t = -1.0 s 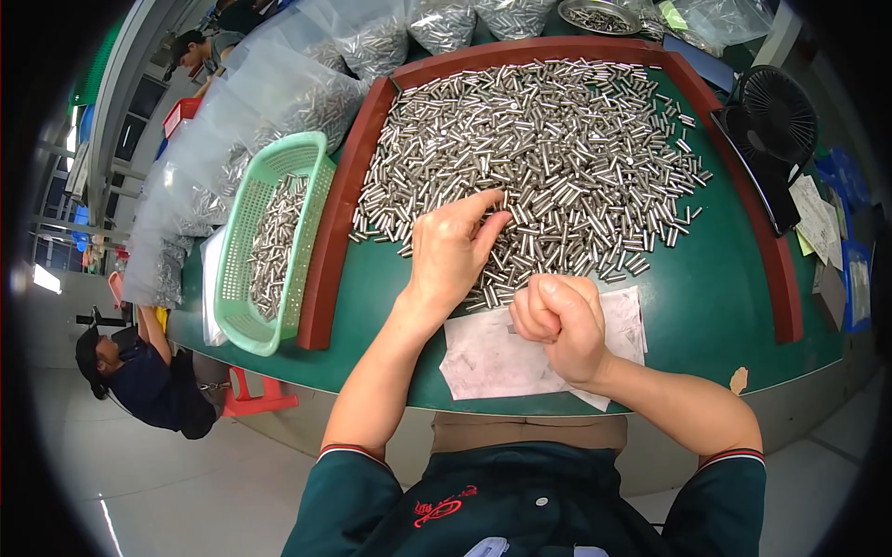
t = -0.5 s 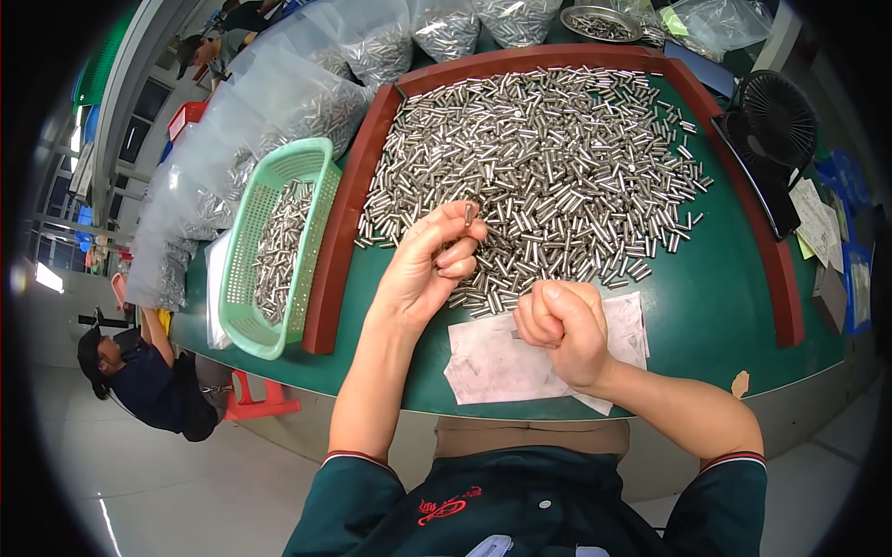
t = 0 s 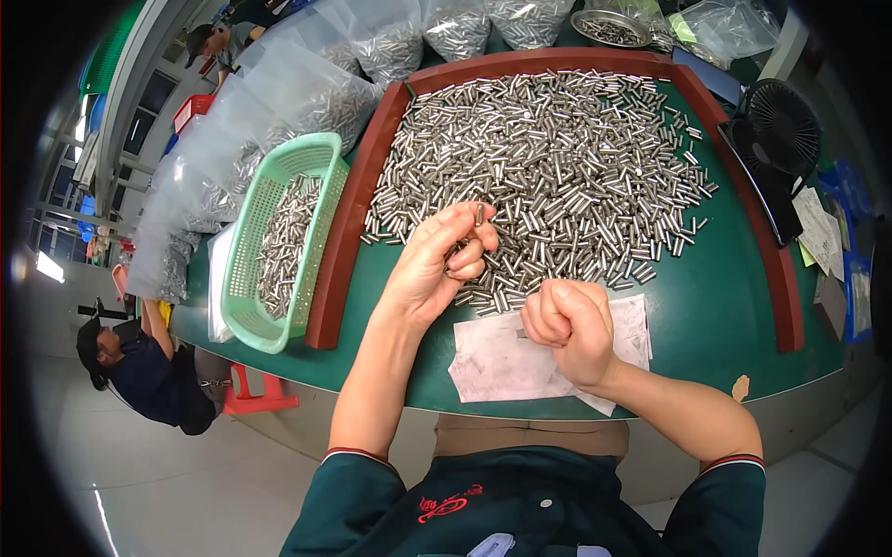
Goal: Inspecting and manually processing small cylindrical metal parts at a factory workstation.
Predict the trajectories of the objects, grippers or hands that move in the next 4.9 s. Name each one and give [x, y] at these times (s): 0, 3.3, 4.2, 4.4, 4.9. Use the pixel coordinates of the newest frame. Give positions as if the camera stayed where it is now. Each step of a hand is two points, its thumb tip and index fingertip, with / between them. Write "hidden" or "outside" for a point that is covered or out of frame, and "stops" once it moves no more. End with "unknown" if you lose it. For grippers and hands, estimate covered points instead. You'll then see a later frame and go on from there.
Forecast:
left hand: [466, 214]/[483, 214] [258, 211]/[243, 196] [465, 253]/[469, 240] [473, 282]/[477, 263] [470, 276]/[479, 263]

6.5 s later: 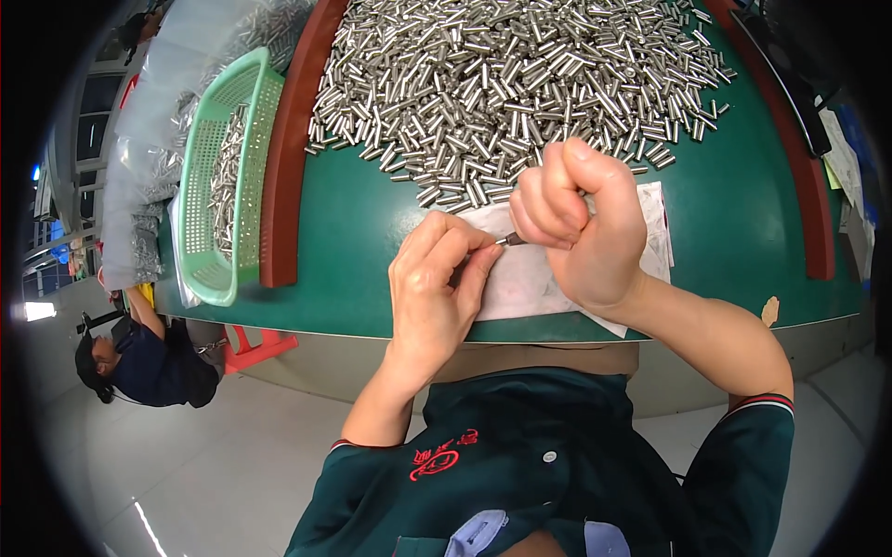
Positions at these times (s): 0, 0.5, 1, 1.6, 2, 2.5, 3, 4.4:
small steel pin: [499, 242] [425, 237] [429, 206] [412, 218] [408, 219] [486, 253] [492, 250] [385, 232]
left hand: [487, 250]/[479, 248] [414, 237]/[431, 224] [423, 215]/[409, 209] [401, 217]/[413, 208] [397, 217]/[416, 208] [488, 264]/[474, 254] [483, 256]/[470, 256] [363, 217]/[395, 228]

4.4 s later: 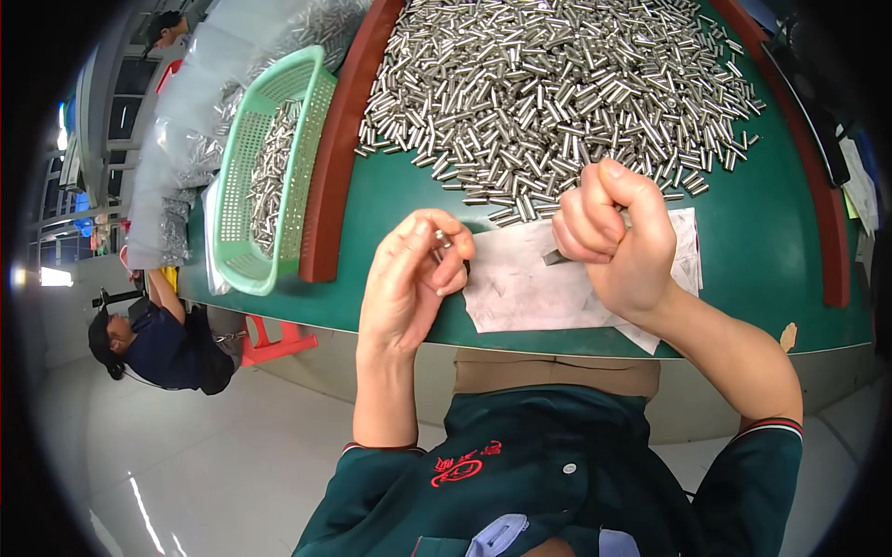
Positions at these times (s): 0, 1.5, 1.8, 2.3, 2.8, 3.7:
small steel pin: hidden hidden hidden [468, 217] [451, 208] [413, 196]
left hand: [420, 221]/[450, 234] [449, 204]/[475, 199] [450, 209]/[443, 206] [461, 220]/[461, 209] [428, 198]/[456, 205] [394, 189]/[417, 176]

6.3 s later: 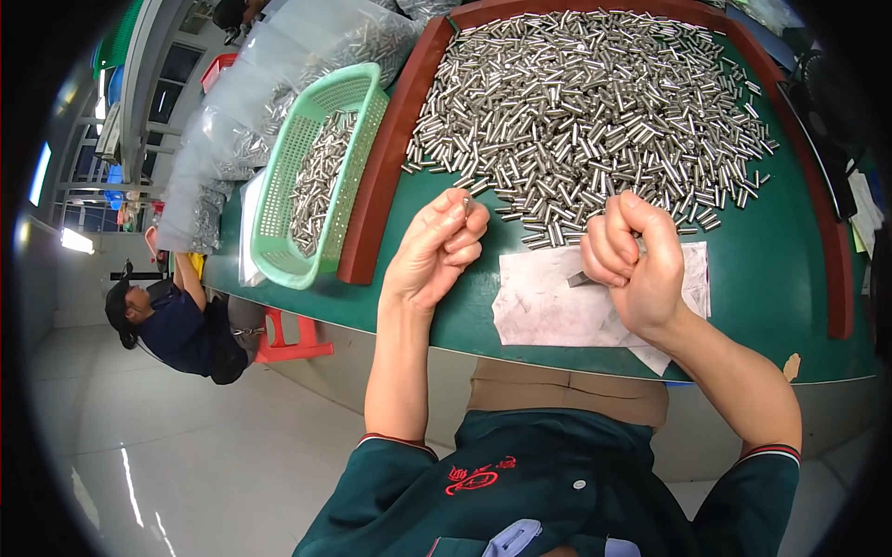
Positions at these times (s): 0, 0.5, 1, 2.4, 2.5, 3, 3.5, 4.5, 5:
small steel pin: [467, 206] [470, 211] [469, 214] [562, 290] [563, 291] [564, 292] [565, 292] [564, 291] [556, 288]
left hand: [455, 205]/[464, 206] [457, 204]/[473, 203] [460, 207]/[477, 208] [549, 297]/[542, 296] [550, 297]/[543, 296] [551, 298]/[543, 299] [553, 298]/[544, 299] [553, 301]/[542, 302] [547, 295]/[536, 296]

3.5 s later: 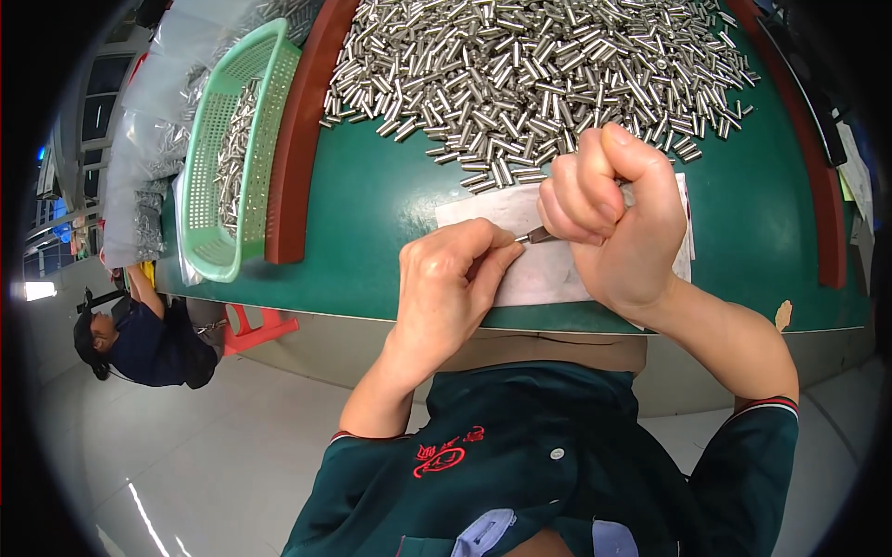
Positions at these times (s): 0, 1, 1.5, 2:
small steel pin: [521, 240] [520, 238] [510, 237] [450, 199]
left hand: [507, 248]/[497, 251] [508, 252]/[495, 254] [499, 246]/[487, 248] [433, 191]/[460, 184]

